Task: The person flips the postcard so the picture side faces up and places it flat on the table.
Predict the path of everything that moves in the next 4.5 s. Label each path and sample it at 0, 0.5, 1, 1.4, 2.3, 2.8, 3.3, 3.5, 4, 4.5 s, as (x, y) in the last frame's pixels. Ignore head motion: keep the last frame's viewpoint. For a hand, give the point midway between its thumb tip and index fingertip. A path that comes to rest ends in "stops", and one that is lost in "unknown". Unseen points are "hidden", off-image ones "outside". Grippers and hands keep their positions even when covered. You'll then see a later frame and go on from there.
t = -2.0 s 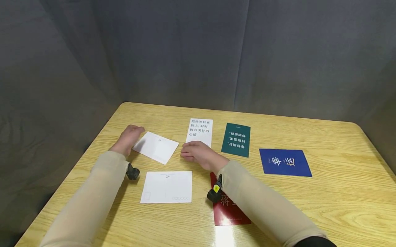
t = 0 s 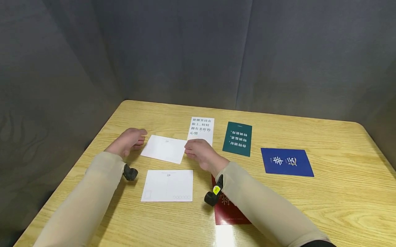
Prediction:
blue postcard with four lines of text and a white back: (164, 149) (161, 149) (162, 147) (161, 147) (164, 145) (164, 138) (163, 139) (165, 141) (162, 142) (159, 145)

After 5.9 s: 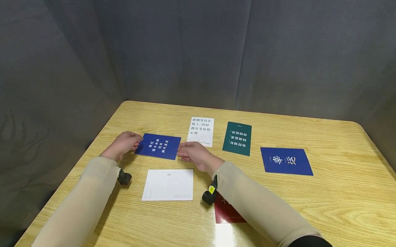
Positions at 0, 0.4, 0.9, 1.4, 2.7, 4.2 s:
left hand: (144, 136) (145, 136) (151, 146) (151, 158) (152, 166) (154, 169)
right hand: (180, 147) (181, 148) (185, 151) (194, 158) (200, 171) (200, 173)

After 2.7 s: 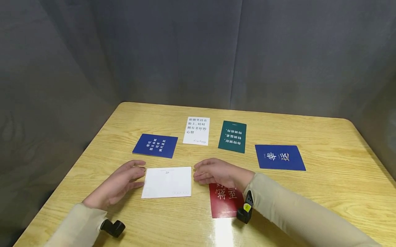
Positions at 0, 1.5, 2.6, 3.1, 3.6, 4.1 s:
green postcard with four large characters and a white back: (167, 183) (171, 184) (172, 174) (170, 168) (172, 167) (174, 173)
right hand: (197, 168) (197, 171) (198, 166) (197, 160) (198, 161) (198, 164)

